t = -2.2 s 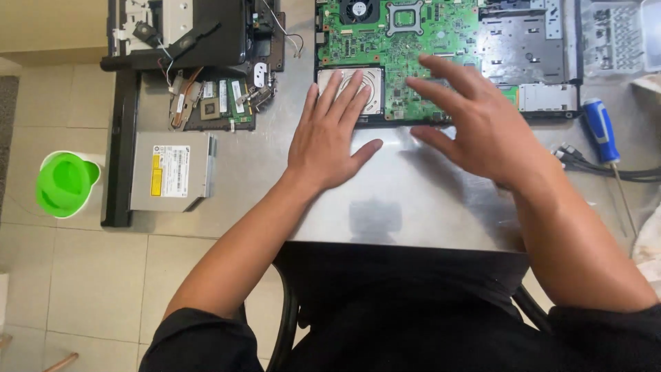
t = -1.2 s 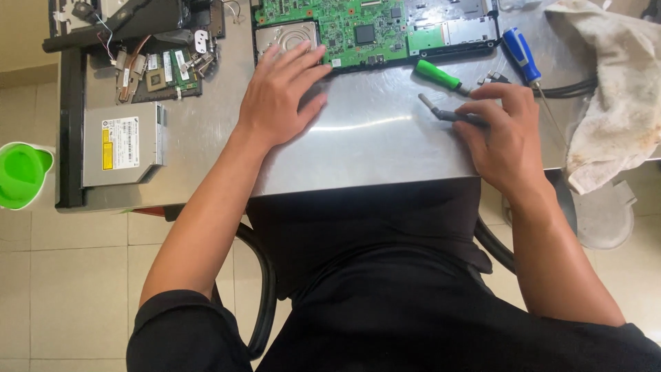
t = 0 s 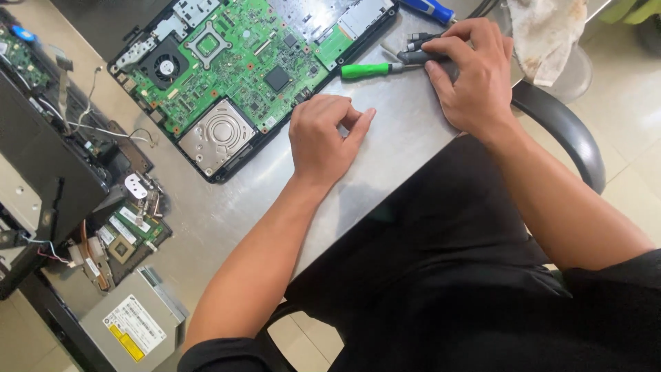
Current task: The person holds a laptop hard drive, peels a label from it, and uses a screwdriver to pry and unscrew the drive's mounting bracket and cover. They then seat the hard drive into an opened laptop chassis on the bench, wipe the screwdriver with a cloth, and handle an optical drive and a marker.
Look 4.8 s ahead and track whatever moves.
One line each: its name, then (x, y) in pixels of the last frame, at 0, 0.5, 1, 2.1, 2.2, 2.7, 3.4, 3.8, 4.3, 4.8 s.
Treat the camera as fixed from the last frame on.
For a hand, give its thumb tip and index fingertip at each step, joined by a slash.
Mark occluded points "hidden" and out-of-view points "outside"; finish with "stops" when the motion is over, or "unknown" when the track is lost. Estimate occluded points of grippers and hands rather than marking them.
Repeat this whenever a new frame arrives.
dark gray pen-shaped tool: (415, 57) (423, 50) outside (494, 0) stops
green-handled screwdriver: (370, 70) (370, 70) (385, 72) (459, 145) (471, 142) (331, 269) (190, 366) outside (260, 345) (406, 218)
stained white cloth: (547, 36) (547, 36) (547, 36) outside outside (453, 124) (229, 290) (245, 238) (287, 251) (386, 157)
left hand: (369, 111)/(348, 132) (358, 94)/(382, 78) (391, 71)/(395, 62) (470, 142)/(494, 147) (504, 165)/(497, 157) (341, 267)/(347, 253) outside/(180, 351) outside (271, 354)/(240, 346) (412, 197)/(397, 168)
right hand: (429, 61)/(428, 45) (436, 59)/(433, 42) outside outside outside (431, 124)/(432, 81) (257, 305)/(238, 310) (247, 241)/(222, 239) (294, 263)/(267, 246) (398, 152)/(377, 156)

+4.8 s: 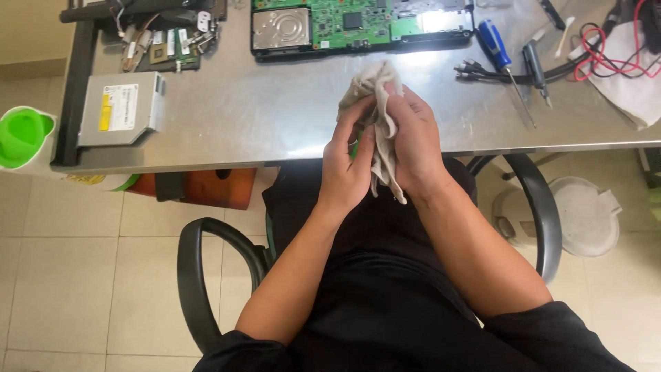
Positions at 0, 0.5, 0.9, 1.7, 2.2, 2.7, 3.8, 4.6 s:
green-handled screwdriver: (354, 148) (385, 125) (357, 92) (379, 92) (540, 18) hidden (544, 5) (544, 5)
stained white cloth: (376, 109) (546, 81) (622, 76) (610, 66) stops
open laptop chassis with green motherboard: (362, 21) (362, 21) (362, 21) (362, 21) (362, 21) outside (357, 23) (359, 16)
left hand: (368, 125)/(372, 95) (393, 100)/(397, 70) (363, 81)/(362, 52) (384, 96)/(372, 47) outside outside outside outside
right hand: (383, 92)/(368, 90) (607, 46)/(582, 34) (584, 48)/(616, 20) (400, 81)/(390, 69) (514, 5)/outside (498, 28)/(512, 26) (443, 18)/(463, 0) (444, 15)/outside

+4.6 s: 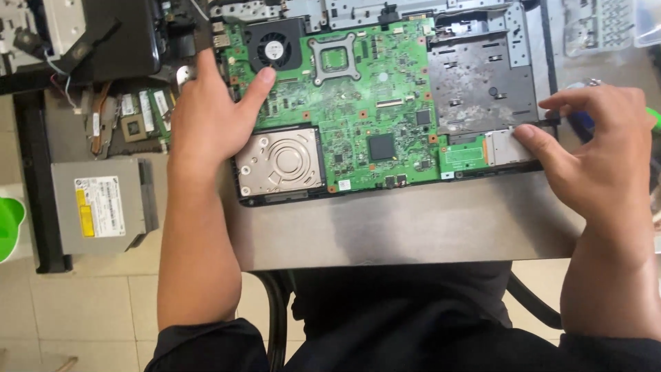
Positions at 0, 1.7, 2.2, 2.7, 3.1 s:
left hand: (267, 71)/(213, 52) (272, 81)/(221, 65) (275, 81)/(206, 47) (286, 160)/(238, 41) (280, 170)/(246, 49)
right hand: (519, 128)/(545, 109) (567, 167)/(583, 167) (530, 128)/(538, 93) unknown

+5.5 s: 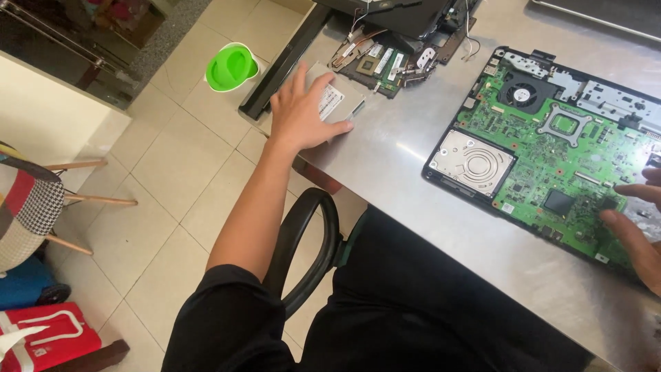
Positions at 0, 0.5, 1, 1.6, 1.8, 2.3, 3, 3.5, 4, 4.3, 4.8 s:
open laptop chassis with green motherboard: (573, 160) (580, 162) (584, 170) (587, 160) (583, 161) (591, 158) (589, 161) (581, 182) stops
silver optical drive with yellow label: (328, 103) (364, 143) (481, 250) (455, 223) (408, 173) (405, 147) (442, 157) (528, 274) (563, 312) (580, 320) (516, 293)
left hand: (351, 126)/(332, 78) (383, 178)/(372, 110) (477, 287)/(513, 218) (479, 262)/(496, 180) (434, 195)/(440, 126) (417, 175)/(415, 112) (452, 199)/(463, 130) (545, 331)/(548, 246) (561, 315)/(561, 289) (535, 300)/(537, 267) (506, 278)/(522, 247)

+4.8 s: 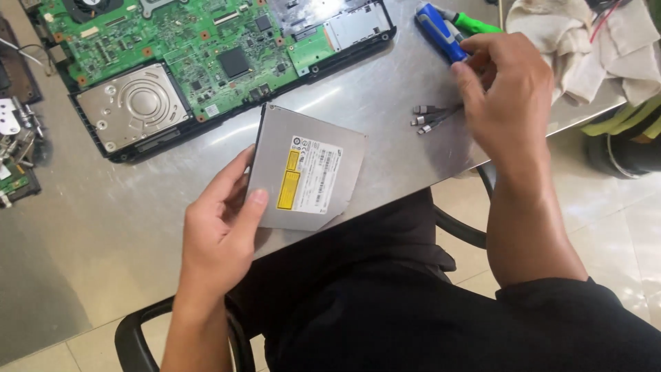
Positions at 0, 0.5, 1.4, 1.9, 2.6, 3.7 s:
silver optical drive with yellow label: (307, 173) (298, 162) (294, 154) (295, 149) (281, 137) (281, 137)
blue-handled screwdriver: (442, 34) (438, 39) (387, 34) (405, 41) (376, 57) (346, 43)
left hand: (262, 191)/(252, 147) (287, 153)/(262, 113) (321, 125)/(286, 112) (313, 125)/(294, 95) (278, 41)/outside (342, 33)/outside
right hand: (455, 64)/(464, 47) (455, 76)/(470, 71) (340, 49)/(348, 20) (323, 61)/(334, 71) (320, 88)/(331, 77) (328, 90)/(324, 85)

